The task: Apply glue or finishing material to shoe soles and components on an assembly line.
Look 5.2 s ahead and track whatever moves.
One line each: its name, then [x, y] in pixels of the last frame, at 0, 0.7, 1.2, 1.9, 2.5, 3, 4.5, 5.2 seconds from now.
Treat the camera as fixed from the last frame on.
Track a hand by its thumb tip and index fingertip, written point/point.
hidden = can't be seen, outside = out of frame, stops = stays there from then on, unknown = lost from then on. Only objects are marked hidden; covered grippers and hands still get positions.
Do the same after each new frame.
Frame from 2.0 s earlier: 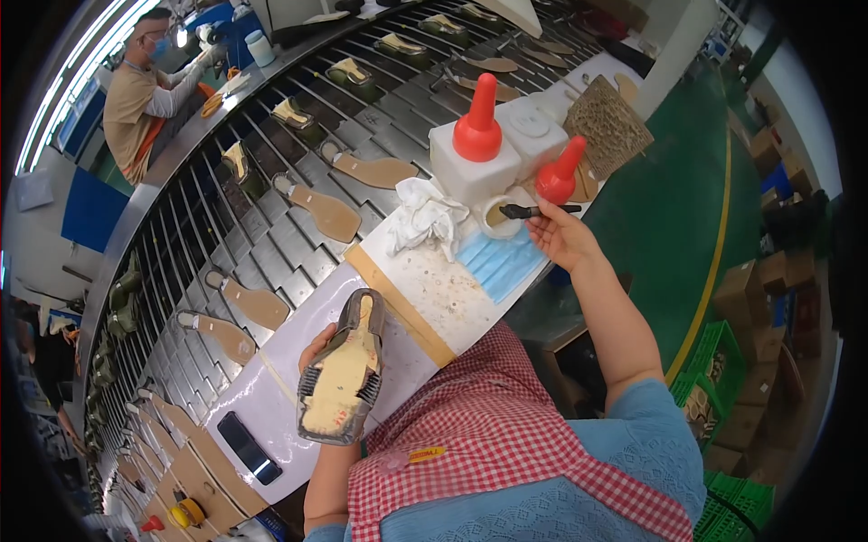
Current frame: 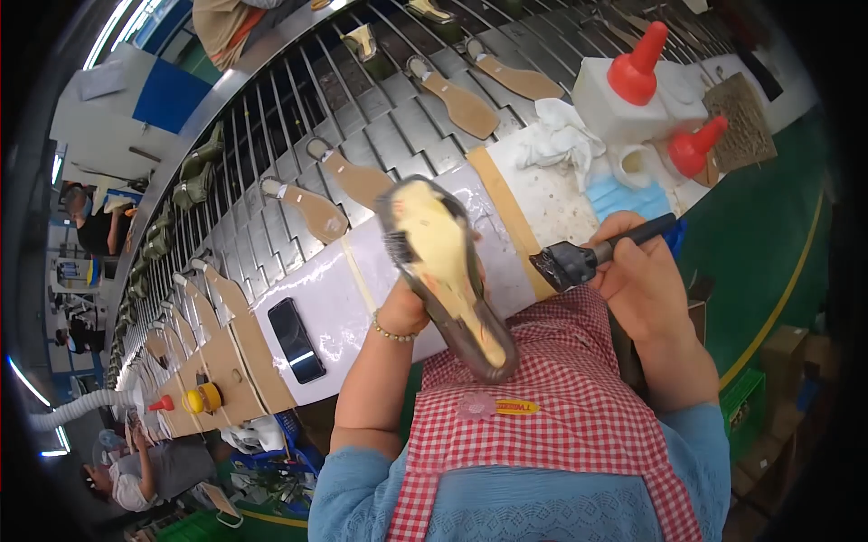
black glue brush: [604, 249] [578, 319] [582, 327] [574, 346] [575, 309] [675, 208] [677, 185] [531, 363]
metallic shoe on green last: [445, 275] [495, 303] [495, 307] [493, 317] [490, 317] [467, 306] [444, 301] [462, 326]
left hand: [428, 303]/[470, 240] [468, 370]/[513, 298] [464, 374]/[512, 302] [462, 379]/[511, 306] [456, 379]/[506, 302] [430, 357]/[480, 298] [386, 280]/[465, 272] [422, 312]/[485, 294]
right hand: [623, 248]/[606, 236] [548, 345]/[552, 324] [540, 357]/[553, 329] [541, 366]/[550, 343] [539, 332]/[546, 310] [653, 210]/[662, 200] [700, 189]/[683, 182] [505, 377]/[508, 356]

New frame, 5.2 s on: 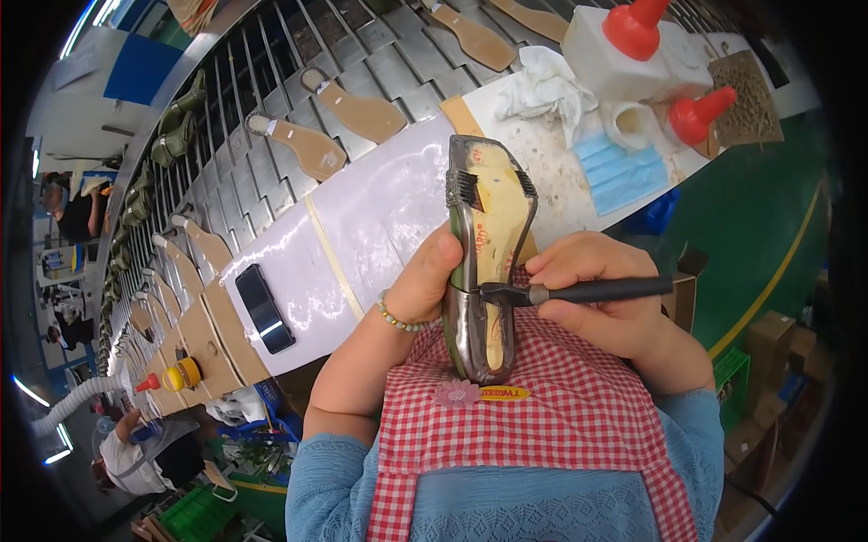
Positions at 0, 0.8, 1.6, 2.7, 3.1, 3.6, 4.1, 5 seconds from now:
black glue brush: [576, 291] [564, 325] [585, 231] [512, 266] [518, 264] [556, 221] [532, 172] [514, 128]
metallic shoe on green last: [488, 255] [483, 265] [379, 268] [415, 309] [414, 310] [350, 246] [220, 68] [289, 22]
left hand: [448, 232]/[509, 223] [441, 242]/[499, 236] [427, 292]/[375, 221] [435, 301]/[388, 288] [438, 302]/[388, 289] [359, 286]/[348, 216] [201, 77]/[219, 54] [252, 119]/[231, 95]
right hand: [545, 309]/[551, 283] [531, 343]/[541, 322] [575, 241]/[580, 217] [488, 283]/[491, 269] [493, 269]/[500, 254] [536, 226]/[544, 209] [517, 179]/[526, 163] [500, 134]/[514, 123]

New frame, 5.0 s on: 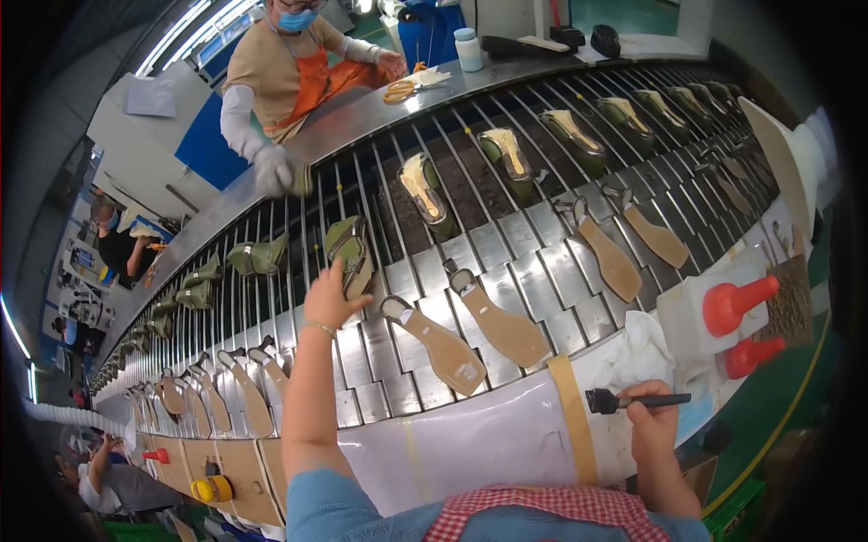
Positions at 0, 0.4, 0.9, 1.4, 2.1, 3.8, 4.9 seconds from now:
black glue brush: [637, 401] [690, 405] [717, 386] [702, 385] [700, 380] outside outside
metallic shoe on green last: [258, 256] [314, 261] [403, 439] [415, 422] [475, 484] [460, 456] [513, 512]
left hand: [362, 289]/[341, 252] [266, 262]/[270, 247] [368, 405]/[380, 404] [451, 475]/[451, 441] [507, 514]/[498, 475] [494, 526]/[497, 484] outside/[535, 534]
right hand: [628, 407]/[636, 393] [695, 405]/[696, 395] [709, 391]/[720, 381] [697, 391]/[706, 382] [722, 380]/[707, 389] outside/[620, 535] outside

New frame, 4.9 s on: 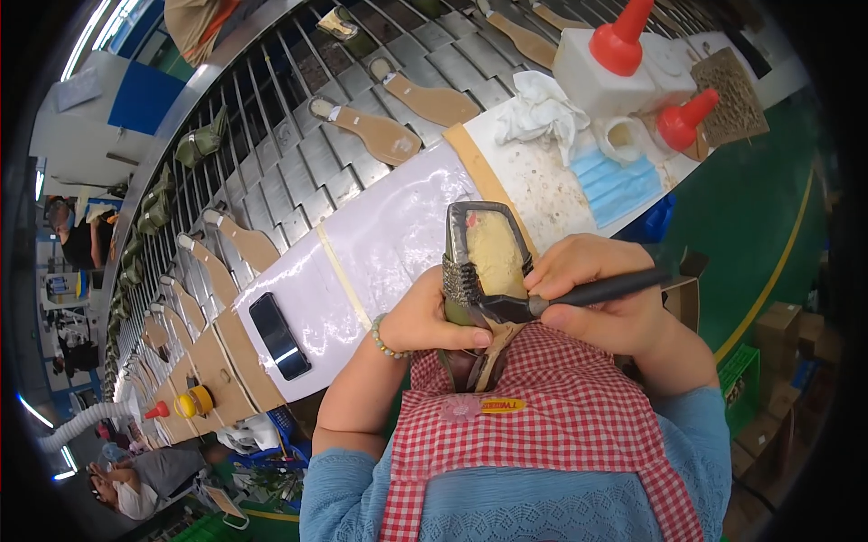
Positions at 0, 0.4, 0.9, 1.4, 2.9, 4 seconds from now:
black glue brush: [576, 295] [576, 300] [662, 144] [639, 143] [546, 340] [559, 325]
metallic shoe on green last: [484, 289] [485, 292] [450, 291] [434, 285] [451, 296] [407, 281]
left hand: [489, 339]/[505, 277] [488, 343]/[506, 280] [442, 322]/[454, 272] [424, 311]/[435, 262] [440, 282]/[456, 255] [392, 284]/[406, 243]
right hand: [547, 314]/[553, 291] [546, 314]/[552, 289] [648, 150]/[658, 141] [634, 152]/[642, 142] [516, 353]/[523, 331] [542, 349]/[544, 319]

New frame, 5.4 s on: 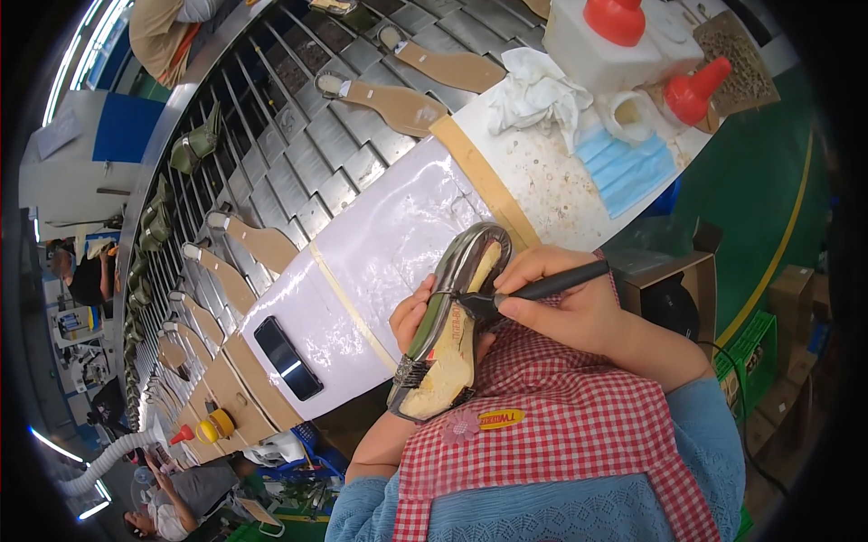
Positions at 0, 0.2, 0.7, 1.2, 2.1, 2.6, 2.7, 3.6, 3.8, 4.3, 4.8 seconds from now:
black glue brush: [537, 287] [549, 272] [572, 245] [538, 345] [539, 364] [518, 345] [505, 363] [494, 410] [545, 394] [606, 205] [539, 163]
metallic shoe on green last: [449, 325] [449, 323] [379, 304] [432, 327] [401, 323] [361, 305] [365, 306] [396, 334] [361, 324] [144, 131] [246, 48]
left hand: [485, 338]/[420, 291] [488, 335]/[423, 290] [347, 296]/[391, 245] [412, 313]/[450, 271] [374, 290]/[428, 263] [346, 267]/[398, 241] [350, 270]/[404, 242] [380, 298]/[430, 268] [338, 282]/[403, 251] [211, 122]/[209, 101] [269, 63]/[266, 51]
right hand: [511, 306]/[513, 288] [522, 278]/[527, 264] [569, 255]/[569, 225] [512, 370]/[510, 350] [510, 394]/[513, 368] [505, 328]/[458, 310] [502, 339]/[436, 324] [496, 374]/[431, 359] [522, 356]/[472, 332] [573, 231]/[597, 197] [519, 192]/[528, 158]

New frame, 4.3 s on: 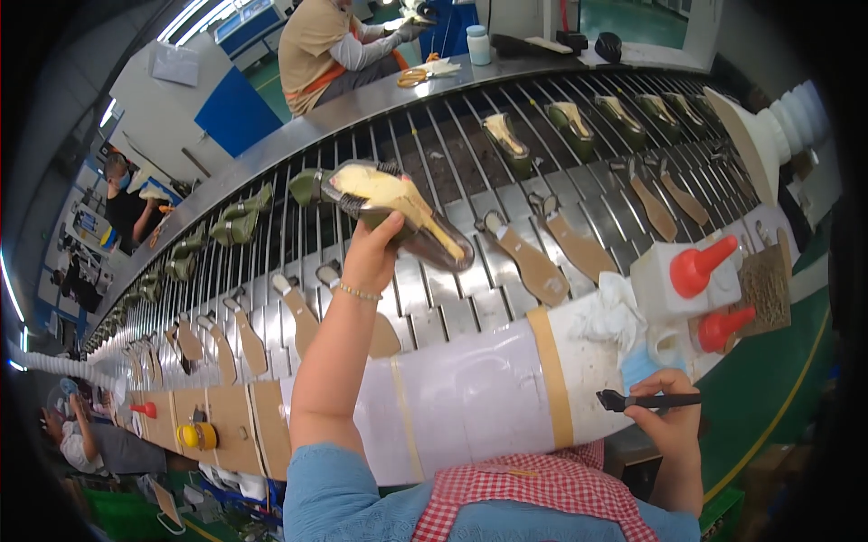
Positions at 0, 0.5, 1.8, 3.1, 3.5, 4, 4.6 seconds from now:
black glue brush: [648, 401] [620, 367] [693, 364] [674, 358] [697, 367] [576, 500] [565, 522]
metallic shoe on green last: [396, 213] [428, 150] [449, 166] stops
metallic shoe on green last: [312, 187] [312, 187] [345, 303] [485, 450] [512, 457] [511, 458] [508, 463]
left hand: [399, 215]/[393, 187] [424, 165]/[422, 149] [299, 312]/[317, 280] [492, 437]/[471, 396] [515, 447]/[493, 413] [490, 440]/[491, 414] [496, 446]/[489, 420]
right hand: [626, 412]/[645, 395] [602, 381]/[614, 362] [679, 368]/[689, 361] [686, 355]/[674, 359] [713, 379]/[708, 372] [555, 509]/[562, 493] [539, 521]/[552, 513]

